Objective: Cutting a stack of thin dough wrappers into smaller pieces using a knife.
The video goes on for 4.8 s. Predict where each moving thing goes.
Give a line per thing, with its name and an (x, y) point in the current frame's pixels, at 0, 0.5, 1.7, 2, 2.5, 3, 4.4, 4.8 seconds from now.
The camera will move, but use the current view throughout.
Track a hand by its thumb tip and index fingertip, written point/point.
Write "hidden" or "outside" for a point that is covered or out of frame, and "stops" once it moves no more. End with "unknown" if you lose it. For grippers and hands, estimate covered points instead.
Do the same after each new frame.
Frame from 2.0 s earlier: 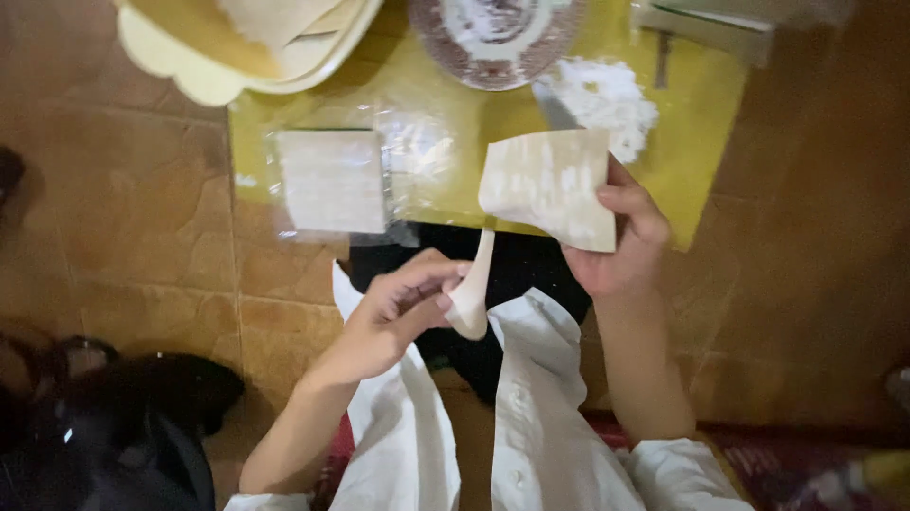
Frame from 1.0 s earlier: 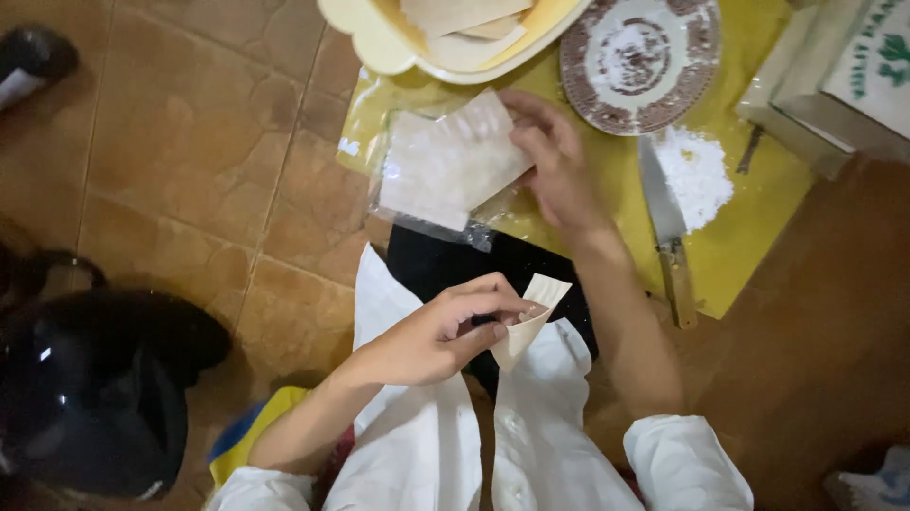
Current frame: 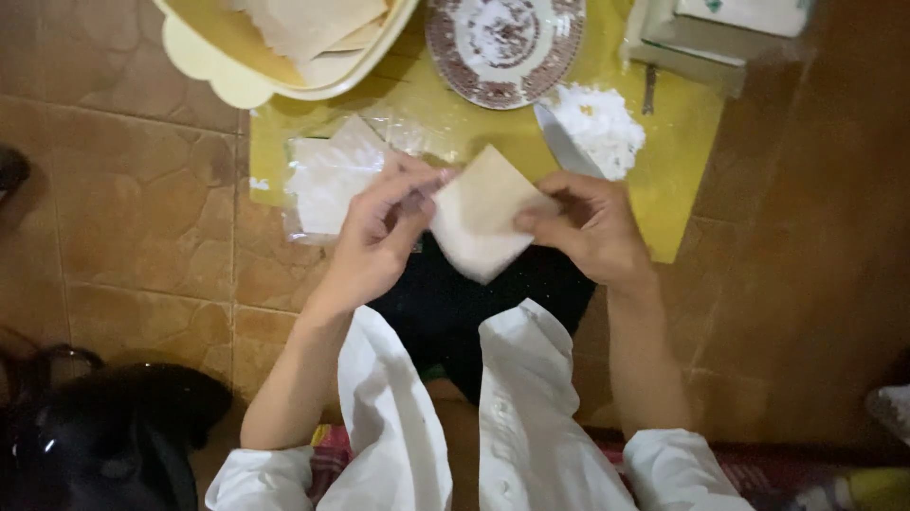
single dough wrapper: (486, 213) (507, 183) (493, 175) (497, 173) (507, 177) (504, 177) (514, 176) (514, 178)
kitchen knife with wooden handle: (574, 156) (574, 156) (563, 212) (553, 222) (531, 217) (542, 208) stops
left hand: (429, 202)/(454, 174) (459, 221)/(472, 215) (508, 250)/(500, 206) (492, 255)/(496, 213) (496, 257)/(503, 219) (493, 258)/(505, 216) (503, 265)/(504, 224) (504, 265)/(504, 222)
right hand: (519, 223)/(530, 192) (574, 237)/(581, 215) (596, 259)/(594, 236) (579, 256)/(587, 231) (548, 262)/(529, 230) (558, 257)/(543, 220) (549, 252)/(537, 217) (553, 252)/(541, 217)

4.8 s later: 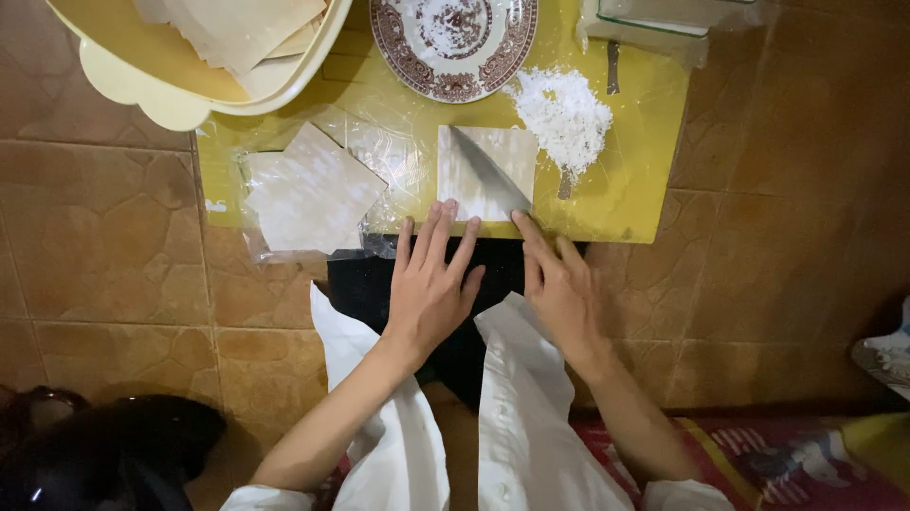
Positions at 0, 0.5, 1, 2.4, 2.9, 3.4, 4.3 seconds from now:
single dough wrapper: (485, 173) (485, 175) (487, 175) (468, 176) stops
kitchen knife with wooden handle: (515, 203) (543, 192) (515, 217) (518, 215) (525, 203) (550, 192) (508, 205)
left hand: (483, 263)/(479, 219) (480, 262)/(480, 218) (475, 253)/(472, 211) (484, 255)/(480, 209) (483, 256)/(486, 212) (483, 257)/(487, 212) (474, 251)/(468, 203)
right hand: (531, 246)/(516, 211) (557, 235)/(543, 201) (530, 260)/(515, 226) (539, 258)/(523, 226) (546, 247)/(528, 215) (561, 237)/(546, 202) (522, 252)/(505, 220)

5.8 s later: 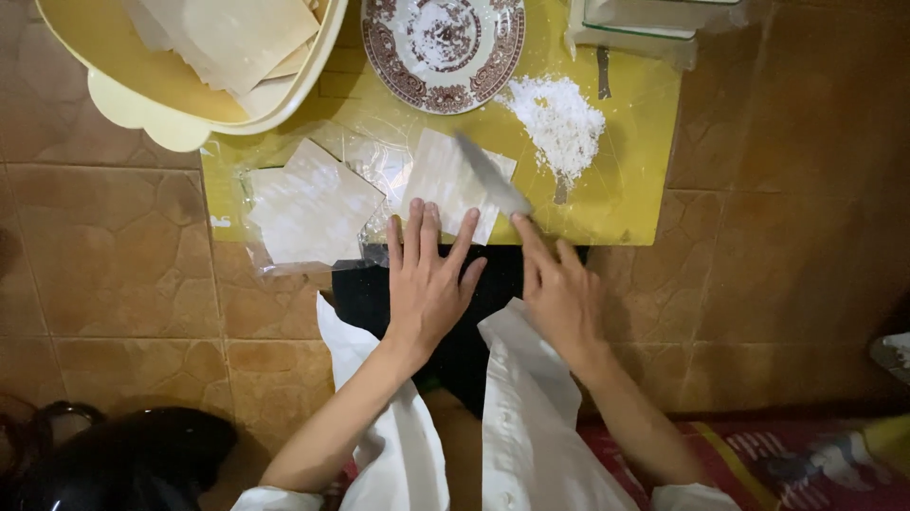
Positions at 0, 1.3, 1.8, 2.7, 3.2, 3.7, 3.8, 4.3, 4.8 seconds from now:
single dough wrapper: (456, 186) (463, 191) (460, 189) (472, 191) stops
kitchen knife with wooden handle: (515, 206) (502, 222) (514, 214) (508, 212) (520, 197) (563, 181) (558, 192) (529, 207) (538, 200)
left hand: (486, 257)/(477, 210) (463, 262)/(459, 218) (467, 264)/(460, 219) (487, 264)/(482, 217) (485, 262)/(484, 216) (489, 261)/(486, 213) (499, 261)/(487, 210) (493, 267)/(486, 223) (493, 266)/(485, 223)
right hand: (527, 256)/(508, 223) (519, 268)/(501, 237) (530, 259)/(514, 223) (520, 260)/(502, 227) (529, 252)/(512, 219) (575, 232)/(560, 193) (566, 241)/(552, 205) (539, 257)/(523, 221) (549, 248)/(534, 214)

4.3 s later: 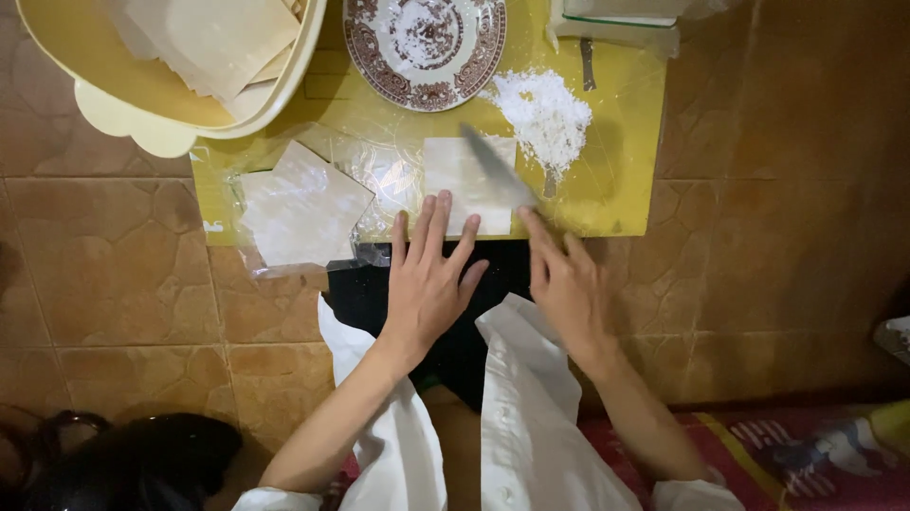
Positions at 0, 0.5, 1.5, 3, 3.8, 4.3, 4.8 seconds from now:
kitchen knife with wooden handle: (520, 199) (529, 192) (485, 225) (479, 230) (514, 198) (494, 211) (507, 198)
left hand: (487, 260)/(478, 216) (487, 259)/(477, 216) (455, 256)/(458, 224) (465, 264)/(457, 229) (461, 263)/(463, 224) (483, 257)/(473, 216) (460, 255)/(454, 213)
right hand: (532, 248)/(515, 213) (541, 239)/(525, 205) (508, 267)/(490, 234) (505, 269)/(481, 240) (529, 247)/(512, 213) (516, 254)/(498, 220) (519, 246)/(501, 211)

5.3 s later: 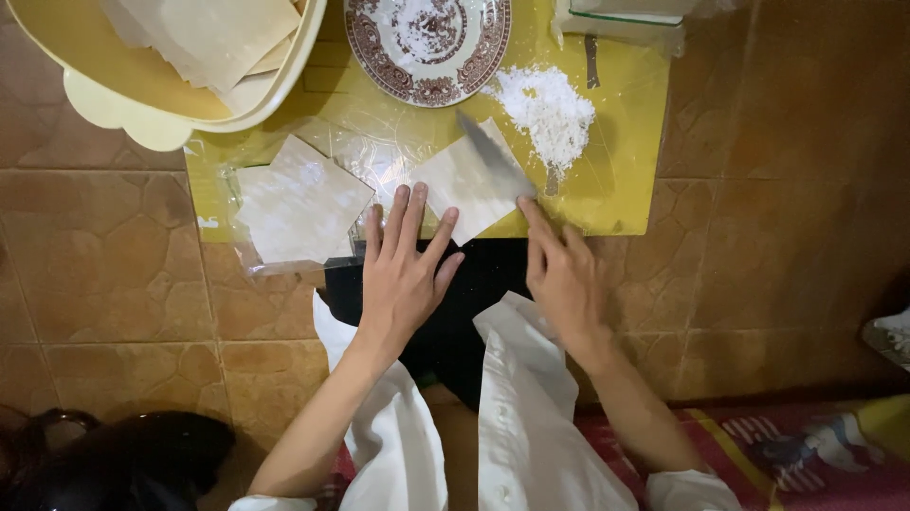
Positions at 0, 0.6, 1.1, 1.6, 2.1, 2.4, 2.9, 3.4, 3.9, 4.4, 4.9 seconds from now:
kitchen knife with wooden handle: (519, 190) (542, 185) (508, 205) (524, 196) (485, 227) (515, 202) (503, 215) (521, 197) (500, 213) (512, 205) (548, 188)
left hand: (463, 252)/(457, 210) (475, 255)/(463, 208) (473, 260)/(470, 221) stops
right hand: (532, 236)/(517, 201) (554, 235)/(541, 198) (526, 250)/(510, 215) (542, 237)/(525, 202) (511, 267)/(489, 238) (527, 250)/(509, 217) (524, 257)/(504, 226) (543, 237)/(525, 205) (522, 257)/(501, 228) (536, 244)/(515, 213) (564, 232)/(547, 197)

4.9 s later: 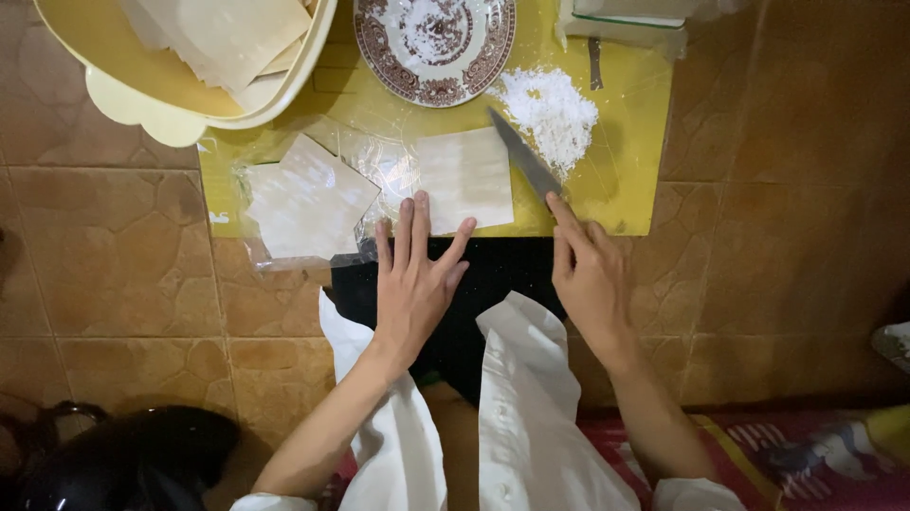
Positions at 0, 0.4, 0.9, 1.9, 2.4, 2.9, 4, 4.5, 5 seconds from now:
single dough wrapper: (464, 179) (464, 183) (447, 157) (448, 165) stops
kitchen knife with wooden handle: (549, 189) (581, 184) (598, 177) (463, 217) (479, 205) (483, 197) (470, 194) (497, 187) (491, 211)
left hand: (464, 261)/(474, 220) (458, 227)/(467, 220) (425, 192)/(407, 172) (453, 257)/(446, 219) (460, 262)/(459, 223) stops
right hand: (564, 232)/(548, 198) (593, 232)/(584, 196) (606, 229)/(597, 194) (486, 260)/(467, 225) (493, 252)/(472, 219) (493, 248)/(473, 213) (484, 244)/(463, 210) (508, 238)/(492, 199) (512, 254)/(494, 221)

